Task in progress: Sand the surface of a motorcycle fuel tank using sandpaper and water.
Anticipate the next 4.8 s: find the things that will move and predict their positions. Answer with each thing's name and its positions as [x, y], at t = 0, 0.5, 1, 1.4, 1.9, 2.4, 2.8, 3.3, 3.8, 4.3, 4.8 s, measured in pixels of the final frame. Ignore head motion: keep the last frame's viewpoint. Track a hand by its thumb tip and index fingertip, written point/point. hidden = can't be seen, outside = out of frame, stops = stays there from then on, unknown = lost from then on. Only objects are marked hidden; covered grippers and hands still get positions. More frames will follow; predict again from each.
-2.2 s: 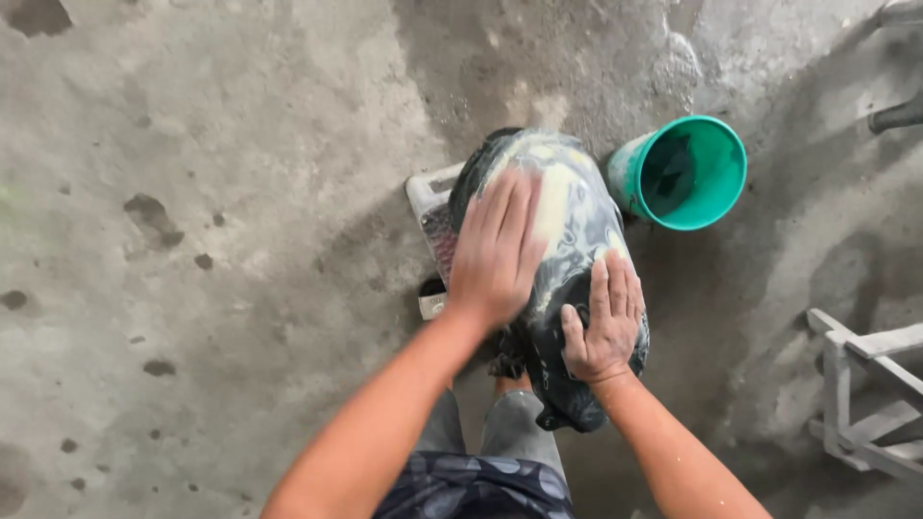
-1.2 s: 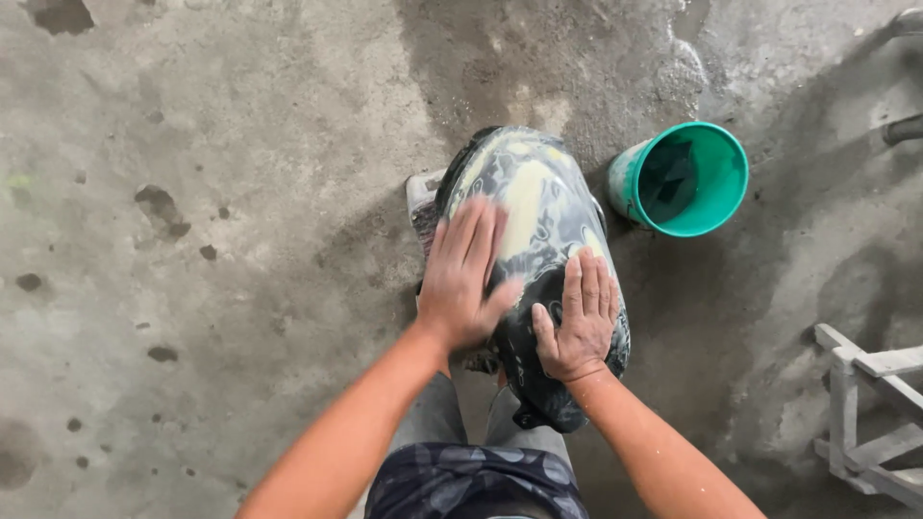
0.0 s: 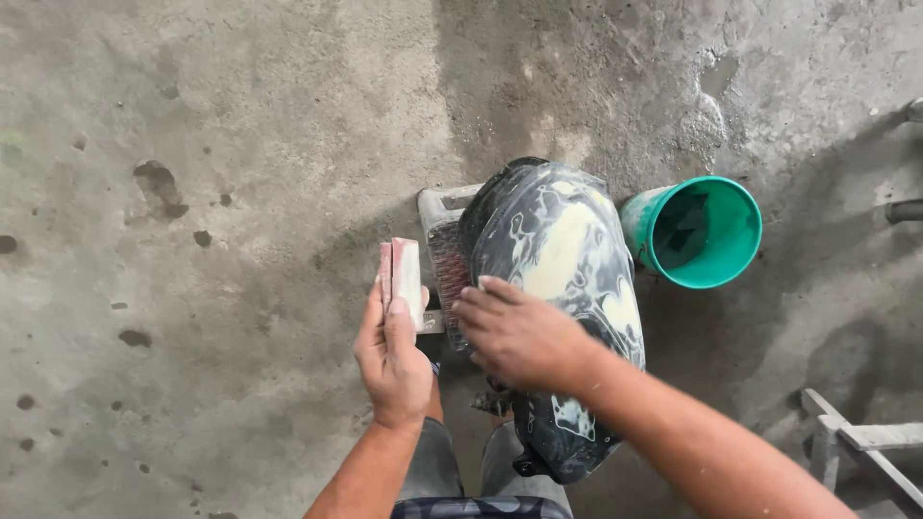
black motorcycle fuel tank with filler patches: [557, 308] [546, 303] [542, 295] [524, 288] [517, 290] [511, 285] [512, 286] [515, 292] [512, 282] stops
folded reddish-brown sandpaper: [401, 280] [427, 247] [489, 217] [517, 278] [527, 237] [533, 195] [537, 199] [531, 244] [510, 269] [532, 229] [538, 181]
left hand: [397, 302]/[391, 261] [426, 269]/[422, 231] [494, 248]/[496, 199] [536, 347]/[525, 279] [548, 306]/[544, 223] [566, 266]/[550, 178] [567, 270]/[547, 182] [567, 327]/[546, 226] [542, 355]/[515, 262] [567, 303]/[545, 211] [574, 257]/[554, 175]
right hand: [475, 355]/[460, 314] [498, 371]/[478, 327] [497, 345]/[509, 295] [507, 313]/[569, 255] [492, 323]/[557, 254] [492, 327]/[562, 258] stops

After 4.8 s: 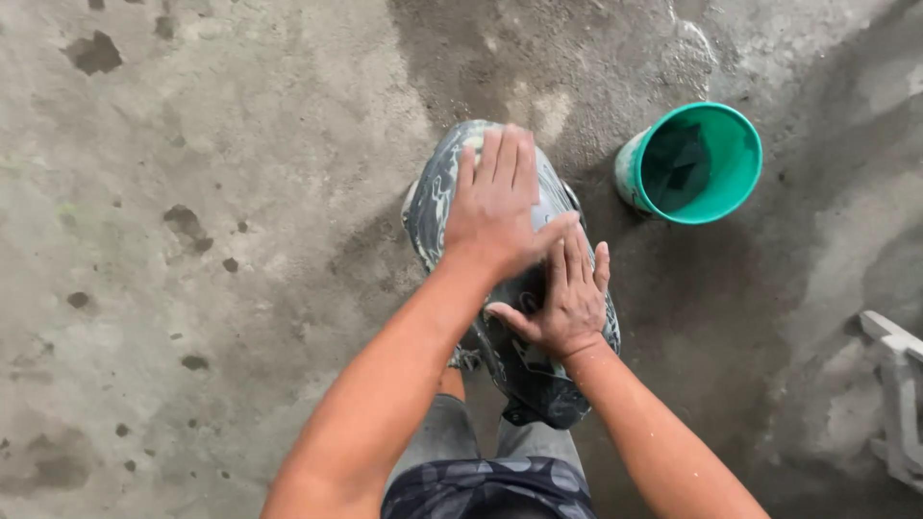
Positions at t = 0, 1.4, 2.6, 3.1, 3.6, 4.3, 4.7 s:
black motorcycle fuel tank with filler patches: [513, 265] [517, 270] [524, 268] [536, 262] [545, 259] stops
folded reddish-brown sandpaper: [513, 159] [512, 237] [490, 195] [375, 234] [406, 239] [576, 242] [559, 231]
left hand: [565, 228]/[529, 149] [566, 303]/[518, 210] [523, 241]/[483, 174] [369, 244]/[374, 228] [407, 248]/[405, 217] [501, 257]/[478, 219] [509, 184]/[476, 166]
right hand: [496, 307]/[562, 227] [498, 306]/[561, 232] [506, 308]/[562, 228] [430, 323]/[438, 248] [473, 289]/[471, 225] [576, 237]/[568, 216] [569, 233]/[575, 212]

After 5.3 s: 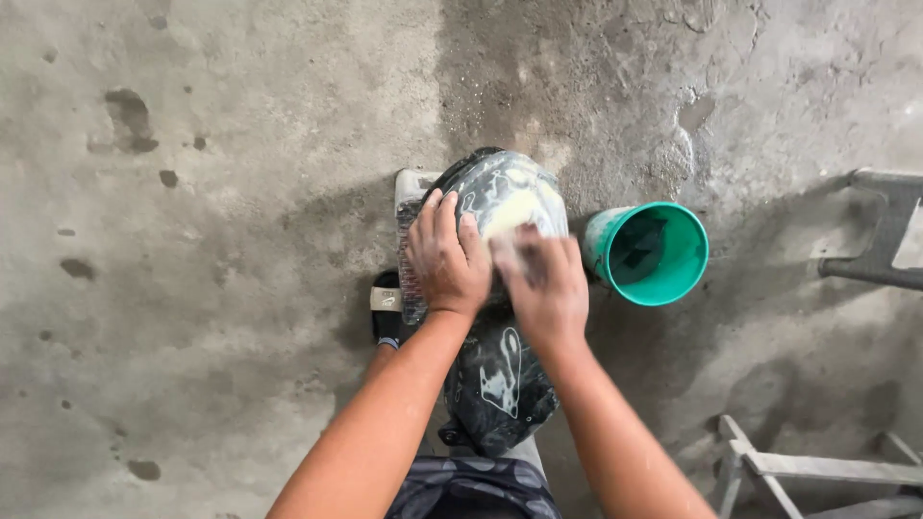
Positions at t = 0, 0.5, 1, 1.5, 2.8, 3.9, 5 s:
folded reddish-brown sandpaper: [522, 254] [524, 258] [521, 245] [510, 222] [514, 262] [497, 182] [521, 226]
right hand: [498, 250]/[519, 237] [509, 261]/[529, 248] [501, 247]/[514, 234] [484, 218]/[510, 215] [493, 253]/[515, 243] [472, 186]/[497, 179] [492, 218]/[520, 214]

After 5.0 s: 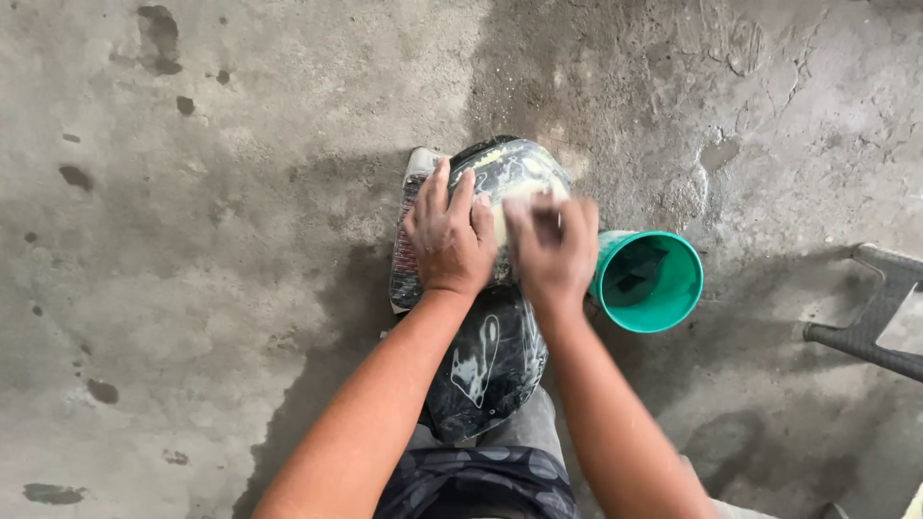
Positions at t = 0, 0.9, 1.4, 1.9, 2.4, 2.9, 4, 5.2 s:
folded reddish-brown sandpaper: [537, 222] [546, 199] [539, 228] [534, 255] [536, 252] [541, 252] [544, 176] [659, 244]
left hand: [480, 203]/[466, 172] [485, 203]/[469, 172] [484, 201]/[466, 171] [484, 205]/[467, 173] [486, 205]/[464, 174] [485, 203]/[463, 174] [484, 201]/[464, 172] [592, 311]/[588, 308]
right hand: [510, 208]/[538, 210] [521, 187]/[548, 191] [518, 216]/[543, 215] [516, 232]/[543, 231] [518, 229]/[544, 225] [530, 223]/[552, 223] [521, 159]/[547, 159] [670, 229]/[677, 234]

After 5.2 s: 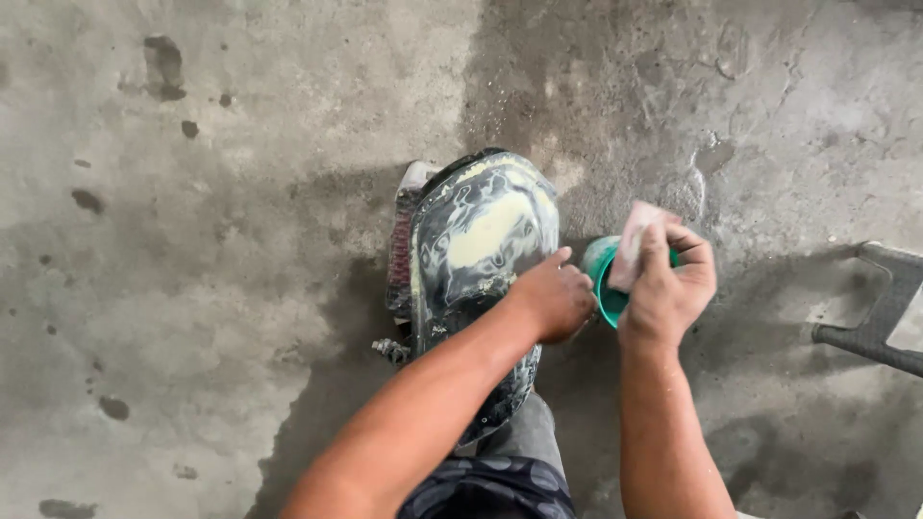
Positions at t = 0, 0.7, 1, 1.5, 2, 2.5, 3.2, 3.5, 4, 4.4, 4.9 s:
black motorcycle fuel tank with filler patches: [482, 288] [480, 295] [486, 290] [495, 278] stops
folded reddish-brown sandpaper: [640, 245] [610, 244] [593, 250] [577, 244] [544, 182] [540, 177] [535, 255] [541, 204] [535, 235] [534, 204] [539, 222]
left hand: [580, 314]/[577, 311] [479, 207]/[451, 173] [536, 238]/[529, 197] [501, 194]/[479, 161] [493, 199]/[480, 169] [492, 204]/[480, 173] stops
right hand: [650, 230]/[656, 235] [612, 241]/[632, 234] [599, 246]/[613, 224] [573, 232]/[590, 219] [523, 170]/[551, 163] [518, 165]/[545, 161] [523, 233]/[544, 230] [527, 184]/[548, 189] [525, 212]/[547, 215] [524, 179]/[547, 187] [531, 205]/[551, 206]

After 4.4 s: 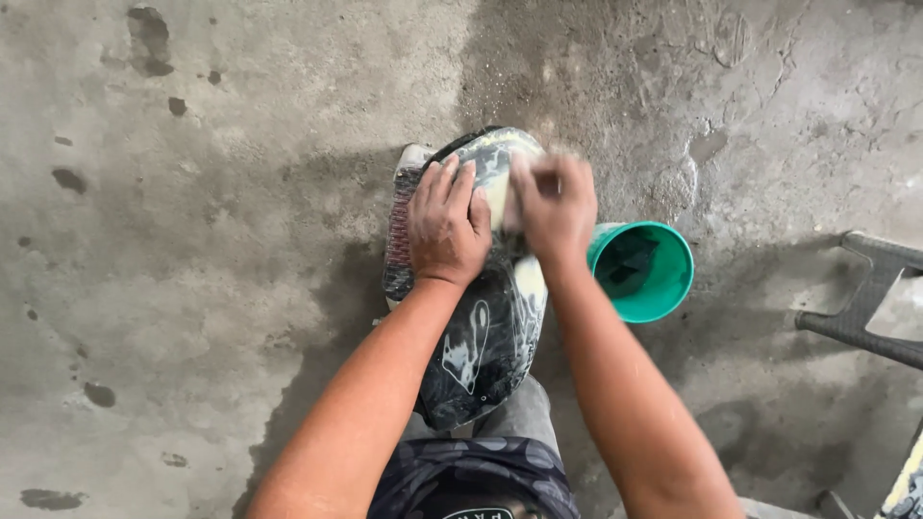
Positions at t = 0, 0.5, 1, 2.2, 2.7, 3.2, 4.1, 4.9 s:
folded reddish-brown sandpaper: [525, 193] [530, 212] [523, 236] [526, 168] [509, 169] [519, 169] [504, 153] [505, 219]
right hand: [515, 167]/[538, 175] [522, 194]/[542, 195] [515, 217]/[536, 218] [514, 140]/[531, 156] [492, 148]/[515, 153] [507, 152]/[530, 161] [487, 192]/[499, 144] [487, 275]/[502, 228]

